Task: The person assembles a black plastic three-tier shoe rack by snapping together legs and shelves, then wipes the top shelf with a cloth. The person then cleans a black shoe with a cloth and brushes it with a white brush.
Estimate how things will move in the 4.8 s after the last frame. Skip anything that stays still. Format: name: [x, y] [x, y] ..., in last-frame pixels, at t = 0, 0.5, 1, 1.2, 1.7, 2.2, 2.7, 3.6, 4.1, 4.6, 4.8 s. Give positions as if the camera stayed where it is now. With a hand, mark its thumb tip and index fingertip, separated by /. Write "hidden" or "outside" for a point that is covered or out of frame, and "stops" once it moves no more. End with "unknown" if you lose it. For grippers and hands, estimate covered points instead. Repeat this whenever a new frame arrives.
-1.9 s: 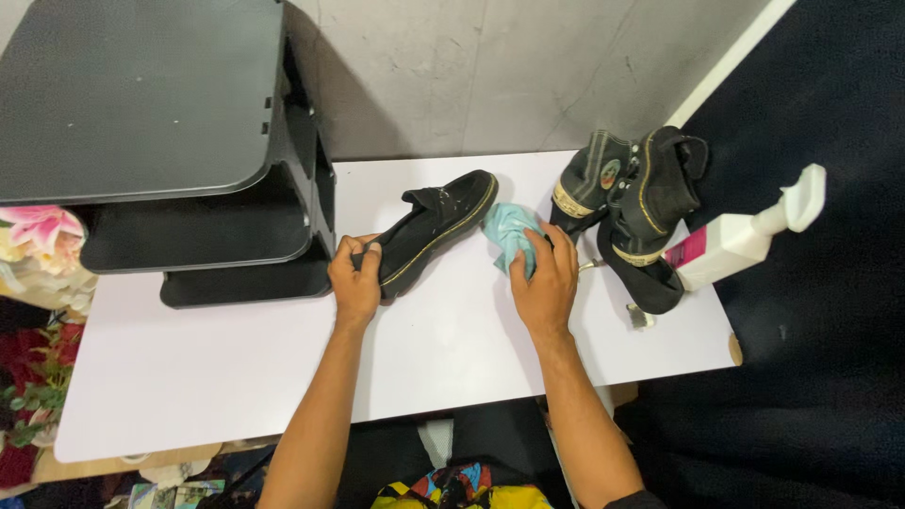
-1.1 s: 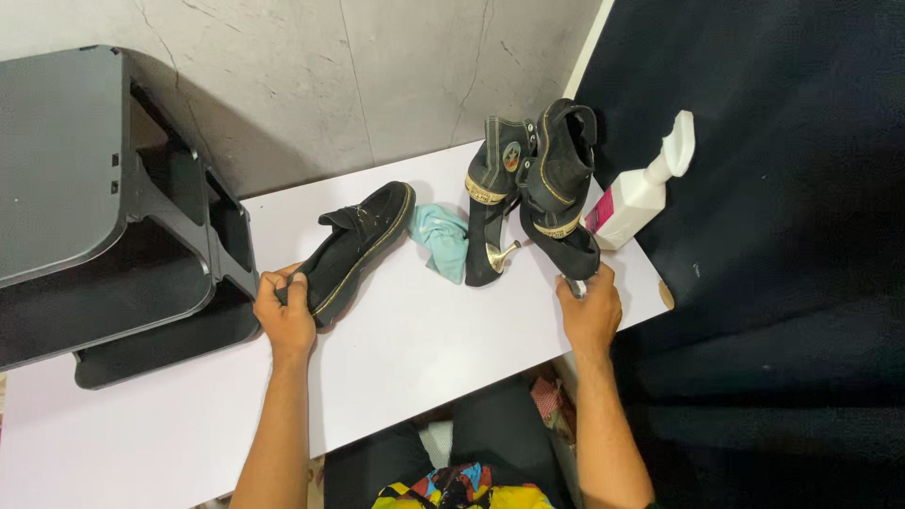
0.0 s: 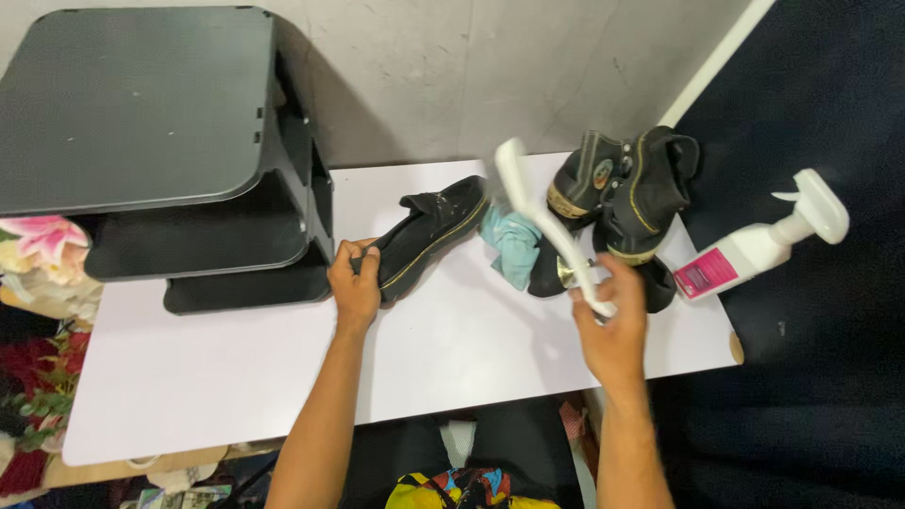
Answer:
white brush with gray bristles: [552, 229] [506, 239] [495, 235] [502, 224] [481, 245] [469, 255] [471, 243] [454, 277] [459, 255] [439, 275] [450, 261]
left hand: [373, 248]/[365, 263] [379, 248]/[374, 261] [374, 245]/[367, 261] [372, 244]/[366, 259] [373, 246]/[371, 260] [373, 247]/[377, 251] [373, 245]/[372, 258] [372, 244]/[376, 248] [380, 244]/[379, 258] [360, 240]/[382, 243] [349, 243]/[378, 243]
right hand: [577, 297]/[603, 266] [506, 284]/[526, 255] [516, 265]/[502, 231] [516, 255]/[504, 221] [504, 267]/[489, 234] [492, 271]/[477, 236] [489, 271]/[476, 237] [467, 308]/[455, 265] [468, 279]/[451, 240] [453, 300]/[433, 263] [460, 289]/[441, 249]

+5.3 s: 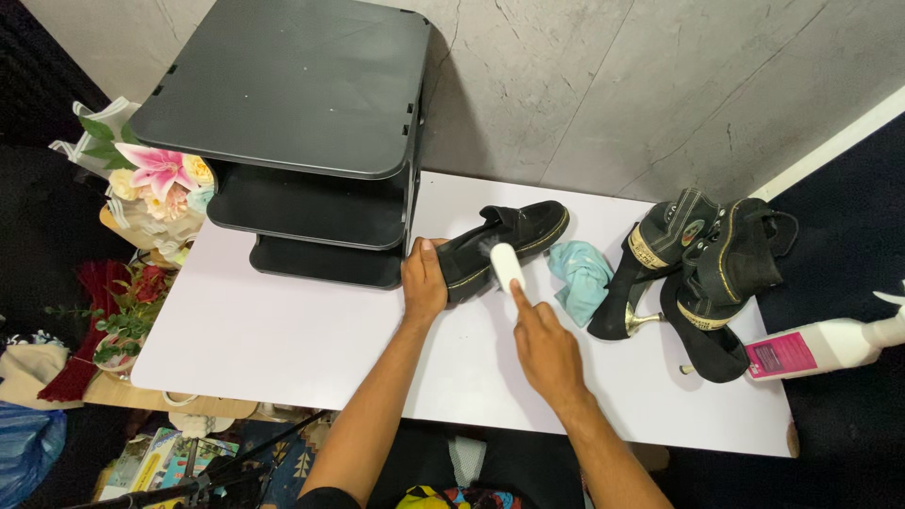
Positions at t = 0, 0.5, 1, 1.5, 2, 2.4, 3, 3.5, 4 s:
white brush with gray bristles: [520, 298] [495, 327] [525, 308] [528, 302] [535, 301] [486, 341] [509, 333] [506, 315] [515, 301]
right hand: [520, 323]/[515, 279] [505, 342]/[494, 304] [531, 332]/[524, 295] [531, 329]/[527, 290] [535, 330]/[529, 288] [496, 363]/[482, 322] [518, 355]/[505, 314] [510, 339]/[502, 302] [519, 331]/[512, 290]

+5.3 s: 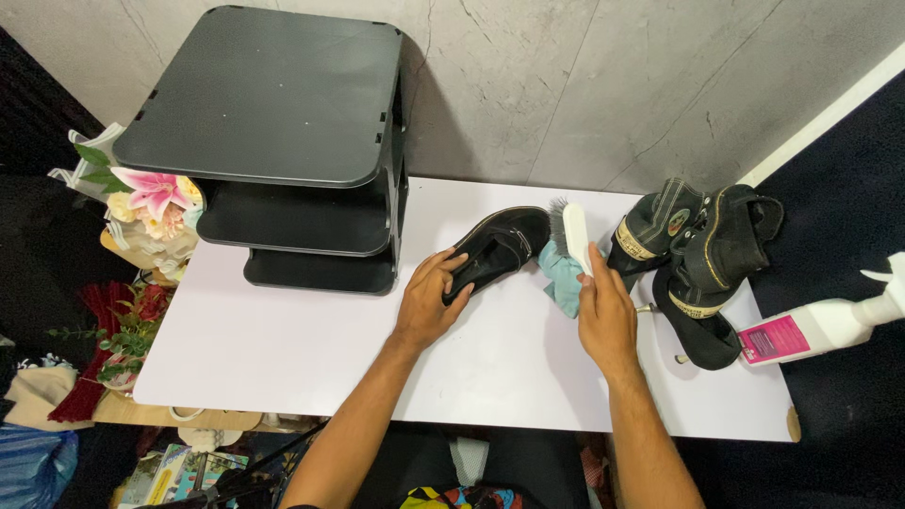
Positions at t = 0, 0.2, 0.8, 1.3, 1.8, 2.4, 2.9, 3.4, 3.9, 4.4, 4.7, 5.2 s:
white brush with gray bristles: [585, 266] [572, 258] [576, 248] [512, 248] [608, 220] [595, 225] [591, 243] [578, 228] [552, 233] [579, 243] [580, 243] [619, 246]
left hand: [471, 287]/[449, 287] [469, 292]/[452, 286] [469, 293]/[455, 291] [474, 296]/[467, 299] [474, 295]/[468, 299] [475, 293]/[468, 298] [469, 288]/[449, 278] [452, 279]/[438, 270] [439, 269]/[436, 261] [439, 292]/[436, 279] [459, 278]/[450, 267] [512, 193]/[493, 202]
right hand: [587, 285]/[588, 248] [575, 281]/[567, 247] [576, 267]/[566, 233] [516, 267]/[496, 239] [601, 229]/[591, 200] [586, 234]/[577, 206] [585, 251]/[579, 222] [569, 236]/[566, 211] [555, 243]/[547, 220] [578, 252]/[573, 225] [582, 250]/[575, 222] [617, 257]/[618, 223]

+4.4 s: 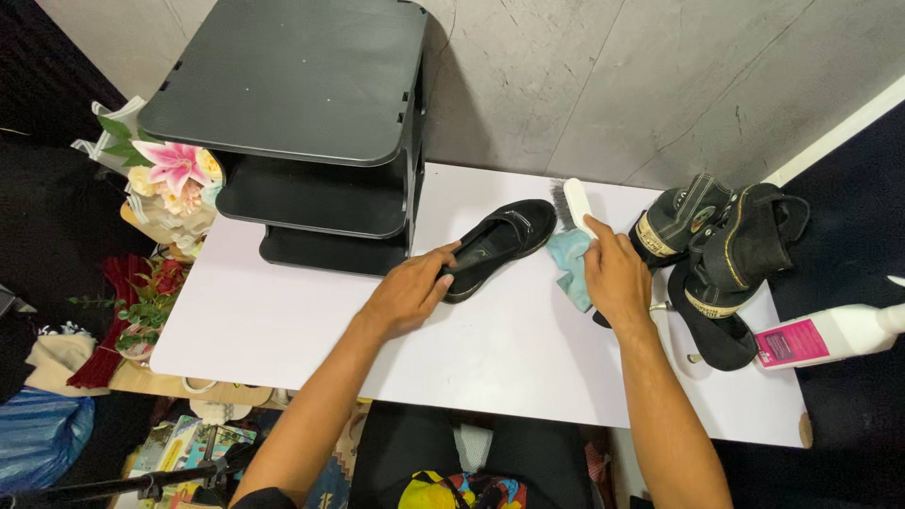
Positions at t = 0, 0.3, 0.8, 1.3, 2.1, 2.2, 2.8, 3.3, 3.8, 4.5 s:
black loafer with yellow stitching: [498, 246] [500, 249] [502, 235] [525, 207] [503, 191] [506, 197] [502, 230] [502, 225] [492, 247] [524, 247]
white brush with gray bristles: [594, 236] [595, 236] [636, 239] [584, 229] [591, 299] [607, 284] [575, 254] [573, 279] [587, 281] [556, 269]
left hand: [451, 279]/[449, 267] [472, 266]/[464, 254] [530, 181]/[509, 191] [512, 151]/[508, 156] [470, 135]/[471, 142] [477, 138]/[478, 143] [509, 183]/[514, 187] [503, 189]/[506, 194] [415, 209]/[456, 215] [496, 310]/[474, 241]
right hand: [592, 246]/[588, 218] [597, 243]/[591, 215] [634, 250]/[636, 216] [578, 260]/[581, 208] [592, 319]/[584, 284] [603, 296]/[603, 263] [585, 271]/[577, 237] [573, 296]/[570, 264] [587, 292]/[589, 261] [553, 286]/[551, 249]

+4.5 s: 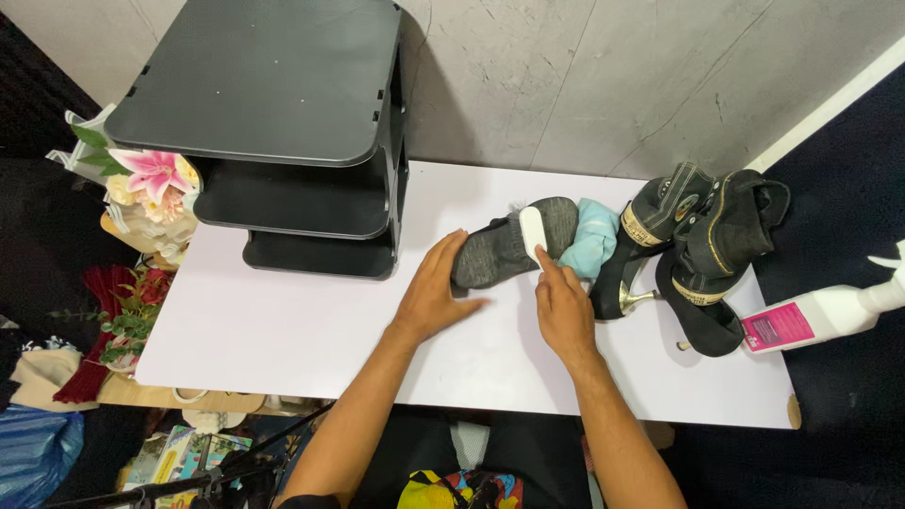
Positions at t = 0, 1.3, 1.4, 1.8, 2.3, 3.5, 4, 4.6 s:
black loafer with yellow stitching: [512, 243] [479, 236] [480, 236] [480, 236] [482, 236] [478, 258] [474, 258] [481, 254]
white brush with gray bristles: [544, 264] [500, 256] [505, 261] [526, 252] [546, 253] [561, 259] [565, 266] [571, 268]
left hand: [486, 307]/[461, 238] [465, 290]/[436, 237] [465, 290]/[438, 238] [464, 290]/[437, 239] [465, 291]/[437, 238] [443, 255]/[430, 246] [437, 245]/[428, 241] [435, 243]/[425, 234]
right hand: [542, 281]/[538, 245] [504, 271]/[493, 241] [507, 275]/[496, 245] [525, 270]/[517, 242] [545, 267]/[541, 238] [558, 279]/[554, 251] [560, 286]/[555, 252] [567, 290]/[572, 256]

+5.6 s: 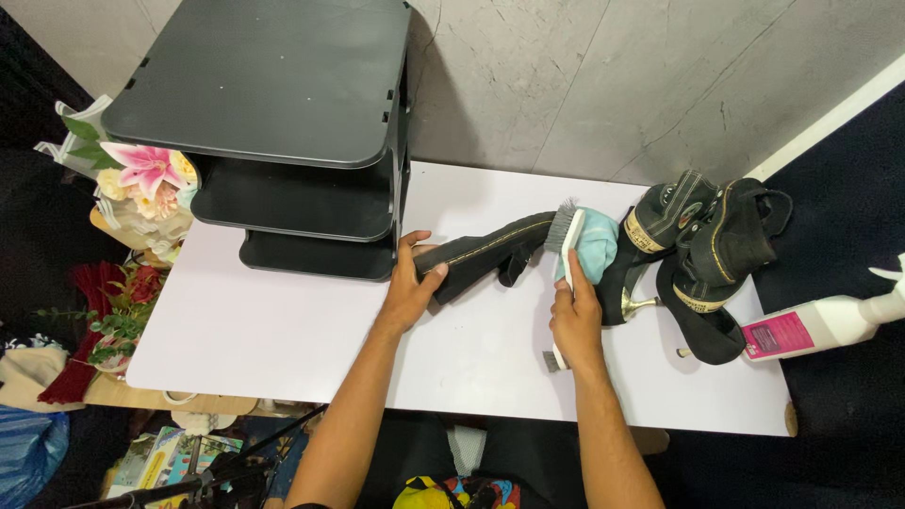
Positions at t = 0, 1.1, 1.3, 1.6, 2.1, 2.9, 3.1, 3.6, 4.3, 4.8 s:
black loafer with yellow stitching: [484, 257] [476, 233] [478, 230] [483, 226] [482, 223] [480, 223] [479, 222] [476, 229] [490, 249] [489, 254]
white brush with gray bristles: [567, 269] [553, 239] [558, 244] [527, 271] [508, 266] [495, 285] [518, 274] [516, 292] [588, 278] [569, 266]
left hand: [444, 259]/[426, 233] [460, 271]/[436, 230] [457, 270]/[437, 228] [455, 262]/[436, 230] [446, 254]/[432, 230] [445, 258]/[431, 230] [443, 255]/[428, 228] [442, 254]/[425, 236] [440, 256]/[425, 239] [473, 291]/[437, 236]
right hand: [561, 288]/[571, 253] [554, 251]/[551, 223] [557, 254]/[555, 224] [527, 287]/[526, 251] [506, 291]/[504, 247] [504, 313]/[480, 278] [518, 295]/[504, 262] [521, 314]/[505, 280] [585, 294]/[582, 262] [570, 283]/[561, 249]

